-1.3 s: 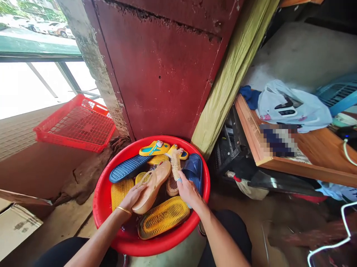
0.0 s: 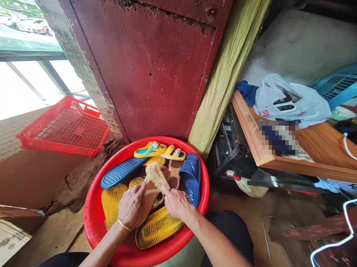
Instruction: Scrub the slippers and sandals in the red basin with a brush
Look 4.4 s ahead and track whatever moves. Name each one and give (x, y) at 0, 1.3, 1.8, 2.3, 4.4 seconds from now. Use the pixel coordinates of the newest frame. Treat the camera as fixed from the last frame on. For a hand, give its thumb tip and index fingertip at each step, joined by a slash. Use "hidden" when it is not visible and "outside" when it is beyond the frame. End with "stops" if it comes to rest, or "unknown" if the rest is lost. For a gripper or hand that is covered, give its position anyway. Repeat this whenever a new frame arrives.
scrub brush with blue handle: (159, 180) (143, 189) (177, 171) (186, 170) (153, 202)
beige flip-flop with brown tread: (147, 197) hidden (138, 186) (134, 162) (127, 170)
beige flip-flop with brown tread: (174, 176) (174, 176) (174, 176) (174, 176) (134, 204)
right hand: (169, 198)/(163, 186) (163, 207)/(155, 192) (181, 188)/(179, 176) (194, 189)/(190, 175) (161, 218)/(155, 208)

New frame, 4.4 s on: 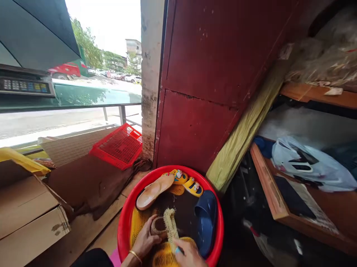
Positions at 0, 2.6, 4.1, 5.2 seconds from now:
scrub brush with blue handle: (172, 231) (197, 220) (186, 225) (179, 237)
beige flip-flop with brown tread: (158, 226) (179, 232) (166, 227) (176, 234)
left hand: (158, 240)/(160, 217) (169, 253)/(168, 229) (154, 230)/(154, 221) (165, 248)/(166, 239)
right hand: (177, 251)/(172, 239) (194, 224)/(193, 220) (187, 242)/(184, 229) outside/(179, 245)

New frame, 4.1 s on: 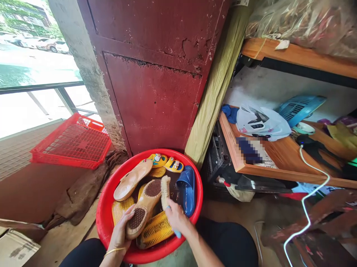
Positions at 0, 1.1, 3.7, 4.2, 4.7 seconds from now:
scrub brush with blue handle: (166, 199) (161, 210) (166, 215) (174, 204) (174, 203)
beige flip-flop with brown tread: (144, 208) (155, 210) (151, 203) (152, 200) (153, 206)
left hand: (135, 214)/(135, 206) (149, 223)/(150, 215) (146, 216)/(147, 208) (166, 195)/(164, 199) unknown
right hand: (169, 211)/(166, 202) (169, 230)/(162, 216) (169, 229)/(166, 214) (173, 216)/(173, 205) (175, 216)/(175, 204)

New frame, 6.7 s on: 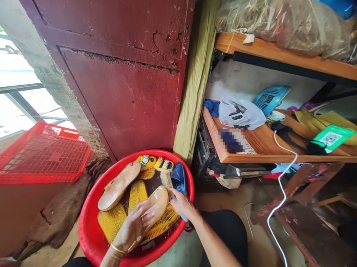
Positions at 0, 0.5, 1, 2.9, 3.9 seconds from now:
scrub brush with blue handle: (169, 185) (155, 198) (153, 206) (153, 208) (162, 187)
beige flip-flop with brown tread: (150, 211) (139, 214) (136, 218) (138, 213) (134, 208)
left hand: (146, 209)/(150, 200) (156, 215)/(157, 210) (156, 219)/(158, 218) (152, 222)/(157, 219) (144, 209)/(149, 202)
right hand: (173, 199)/(170, 187) (162, 219)/(158, 204) (166, 224)/(158, 214) (170, 223)/(162, 220) (167, 202)/(164, 191)

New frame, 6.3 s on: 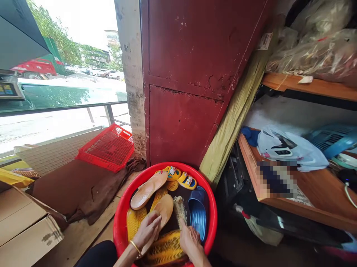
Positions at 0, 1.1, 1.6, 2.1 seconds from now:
scrub brush with blue handle: (181, 214) hidden (180, 253) hidden
beige flip-flop with brown tread: (158, 219) (159, 222) (168, 217) (170, 214)
left hand: (163, 213)/(160, 219) (154, 227)/(154, 223) (166, 214)/(165, 213) (167, 219)/(167, 214)

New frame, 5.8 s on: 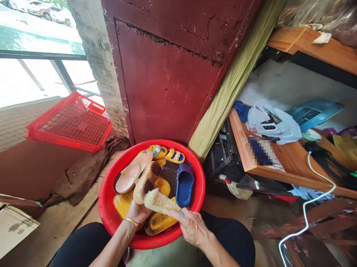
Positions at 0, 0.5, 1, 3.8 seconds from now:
scrub brush with blue handle: (165, 205) (165, 204) (169, 197) (163, 192)
beige flip-flop with brown tread: (147, 183) (145, 184) (146, 188) (151, 194)
left hand: (145, 188)/(155, 190) (144, 189)/(152, 187) (137, 193)/(134, 190) (147, 195)/(148, 190)
right hand: (182, 224)/(170, 214) (183, 216)/(172, 207) (187, 209)/(177, 201) (178, 205)/(168, 199)

